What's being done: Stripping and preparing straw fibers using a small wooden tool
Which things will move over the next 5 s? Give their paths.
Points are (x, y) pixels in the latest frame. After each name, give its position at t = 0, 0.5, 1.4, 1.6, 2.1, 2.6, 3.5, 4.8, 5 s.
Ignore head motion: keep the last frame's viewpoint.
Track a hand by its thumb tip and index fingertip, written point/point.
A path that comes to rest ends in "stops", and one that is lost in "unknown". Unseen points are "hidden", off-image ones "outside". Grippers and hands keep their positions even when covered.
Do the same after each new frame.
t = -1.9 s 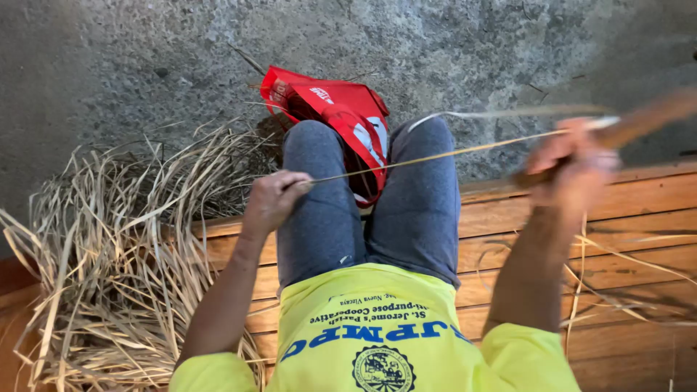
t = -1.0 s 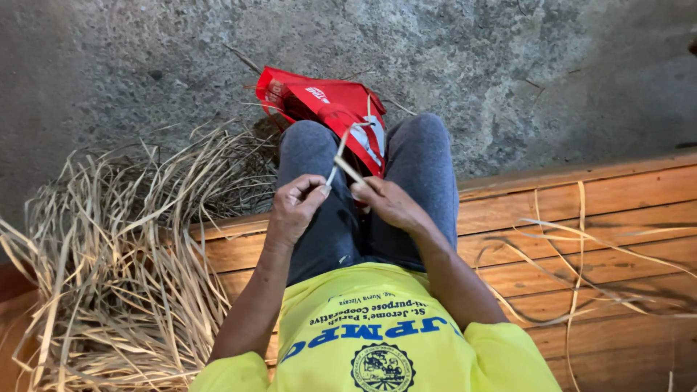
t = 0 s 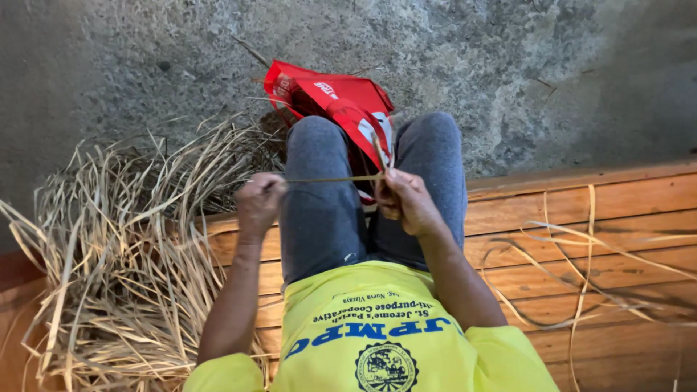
small flat wooden tool: (383, 166) (425, 153) (386, 157) (418, 150) (376, 156) (516, 133) (375, 170) (341, 176) (351, 174)
long pale straw strip: (365, 177) (356, 96) (350, 167) (353, 161) (394, 147) (452, 146) (425, 137) (411, 155) (411, 151)
left hand: (284, 184)/(282, 184) (262, 186)/(263, 183) (225, 189)/(224, 187) (189, 194)/(188, 193) (342, 178)/(347, 175) (329, 187)/(332, 184) (322, 175)/(323, 173) (338, 191)/(337, 190) (327, 183)/(328, 181)
right hand: (388, 172)/(382, 186) (430, 136)/(419, 149) (392, 158)/(390, 174) (424, 141)/(413, 163) (363, 176)/(358, 169) (493, 127)/(492, 135) (375, 172)/(374, 180) (345, 191)/(341, 188) (354, 188)/(350, 188)

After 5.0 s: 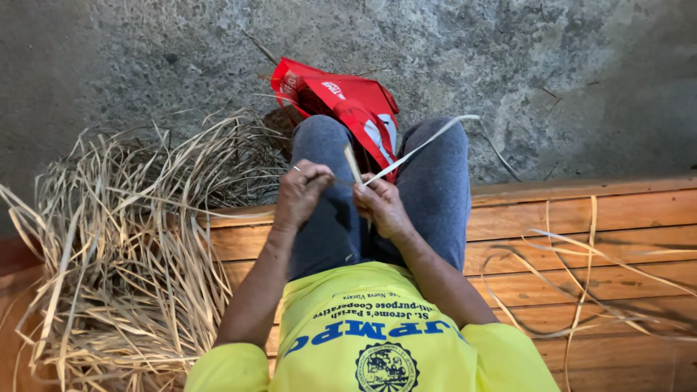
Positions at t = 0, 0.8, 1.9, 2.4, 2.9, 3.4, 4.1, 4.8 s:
small flat wooden tool: (355, 172) (343, 157) (339, 160) (369, 156) (407, 153) (322, 160) (332, 155) (365, 151)
long pale straw strip: (416, 150) (412, 160) (386, 134) (378, 163) (355, 157) (371, 150) (354, 164) (227, 144)
left hand: (331, 180)/(331, 178) (335, 175)/(340, 175) (331, 183)/(333, 183) (284, 176)/(281, 175) (229, 167)/(229, 164) (311, 175)/(313, 174) (310, 164)/(321, 167) (67, 166)/(99, 157)
right hand: (358, 186)/(354, 186) (350, 166)/(351, 183) (347, 178)/(346, 176) (373, 161)/(372, 179) (415, 149)/(401, 168) (328, 175)/(333, 185) (335, 167)/(336, 175) (381, 149)/(366, 175)

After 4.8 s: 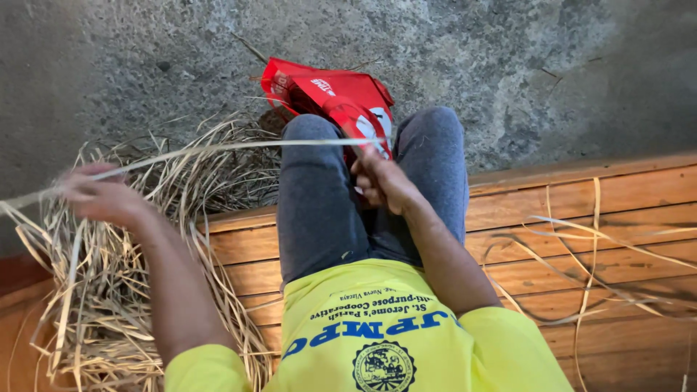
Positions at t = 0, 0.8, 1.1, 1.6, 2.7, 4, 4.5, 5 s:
small flat wooden tool: (357, 147) (414, 131) (349, 155) (367, 151) (378, 135) (376, 269) (316, 109) (318, 155)
long pale straw strip: (218, 148) (349, 171) (343, 173) (332, 153) (374, 149) (298, 126) (340, 161) (356, 140)
left hand: (62, 179)/(93, 168) (333, 177)/(334, 177) (336, 176)/(336, 178) (317, 147)/(307, 153) (347, 134)/(357, 135) (281, 87)/(285, 88) (324, 115)/(327, 106) (321, 94)/(324, 101)
right hand: (372, 144)/(359, 171) (419, 141)/(413, 151) (359, 169)/(359, 180) (370, 163)/(367, 176) (376, 149)/(371, 157) (373, 284)/(375, 258) (318, 141)/(335, 109) (322, 171)/(340, 161)

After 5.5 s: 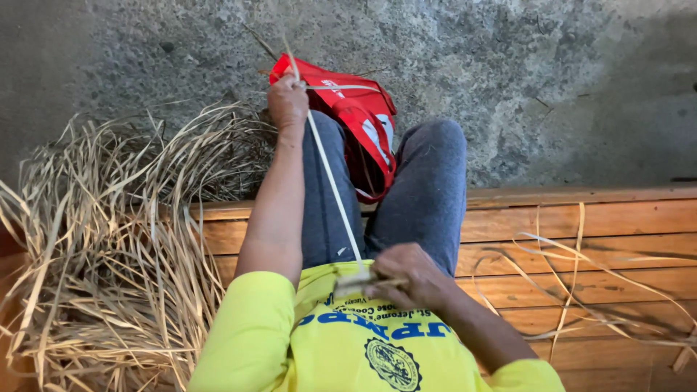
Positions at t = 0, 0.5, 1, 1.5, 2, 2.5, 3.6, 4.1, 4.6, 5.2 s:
small flat wooden tool: (365, 281) (386, 131) (328, 106) (341, 223) (377, 138) (357, 166) (386, 183) (442, 160) (340, 189) (388, 191)
long pale straw strip: (330, 180) (338, 176) (355, 102) (345, 173) (361, 129) (364, 128) (389, 159) (367, 177) (369, 192) (340, 186)
left hand: (301, 82)/(302, 83) (335, 92)/(335, 91) (337, 105)/(336, 95) (342, 91)/(338, 93) (365, 139)/(372, 145) (367, 124)/(373, 130) (369, 183)/(369, 185) (325, 198)/(330, 200) (334, 204)/(335, 207) (223, 212)/(227, 209)
right hand: (370, 290)/(380, 281) (383, 155)/(394, 150) (331, 123)/(349, 121) (343, 235)/(363, 233) (374, 153)/(387, 158) (361, 179)/(381, 182) (386, 181)/(380, 172) (442, 146)/(434, 157) (345, 198)/(346, 207) (393, 172)/(382, 191)

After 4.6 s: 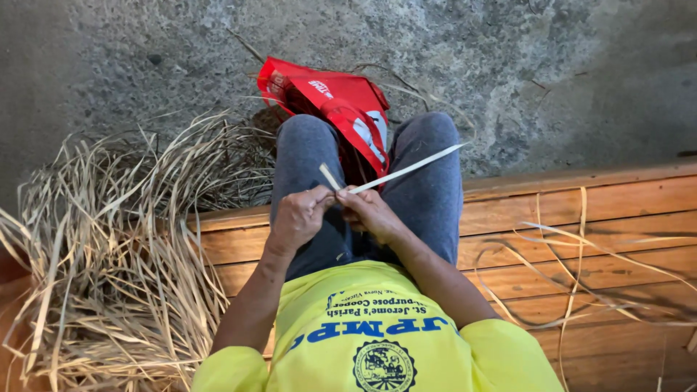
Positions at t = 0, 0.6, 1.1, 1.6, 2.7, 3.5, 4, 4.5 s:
small flat wooden tool: (335, 185) (383, 184) (334, 178) (328, 195) (331, 192) (358, 205) (619, 212) (532, 330)
long pale straw strip: (365, 186) (336, 182) (320, 198) (327, 212) (304, 205) (320, 196) (498, 167) outside
left hand: (330, 201)/(332, 203) (222, 216)/(226, 212) (299, 184)/(266, 159) (318, 222)/(318, 224) (335, 213)/(329, 210) (307, 204)/(306, 210) (347, 200)/(330, 166) (325, 184)/(326, 164)
right hand: (341, 194)/(343, 203) (388, 164)/(377, 184) (337, 189)/(335, 192) (338, 204)/(342, 217) (339, 204)/(344, 213) (354, 229)/(354, 229) outside (530, 329)/(534, 329)

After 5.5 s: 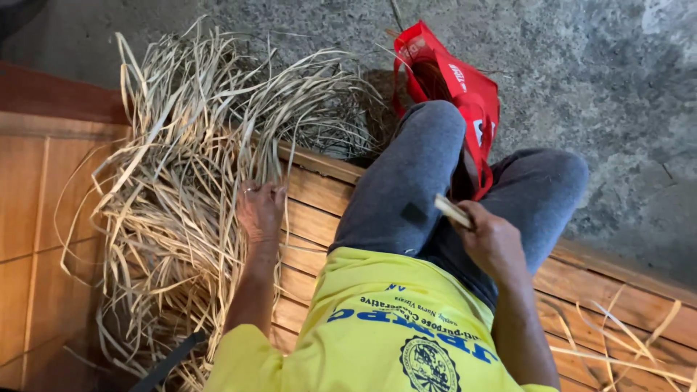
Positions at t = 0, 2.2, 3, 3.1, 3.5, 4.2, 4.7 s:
small flat wooden tool: (455, 213) hidden outside (671, 255) (581, 220) (536, 206) (468, 190)
long pale straw strip: hidden (505, 102) (506, 152) (443, 157) (410, 217) (377, 205) (430, 164)
left hand: (285, 189)/(273, 188) (297, 264)/(286, 270) (410, 91)/(422, 97) (367, 87)/(378, 68) (406, 128)/(457, 97) (493, 211)/(500, 198) (446, 173)/(448, 178)
right hand: (456, 228)/(458, 208) outside outside (665, 226)/(652, 221) (561, 197)/(560, 194) (503, 194)/(503, 198) (476, 204)/(461, 207)

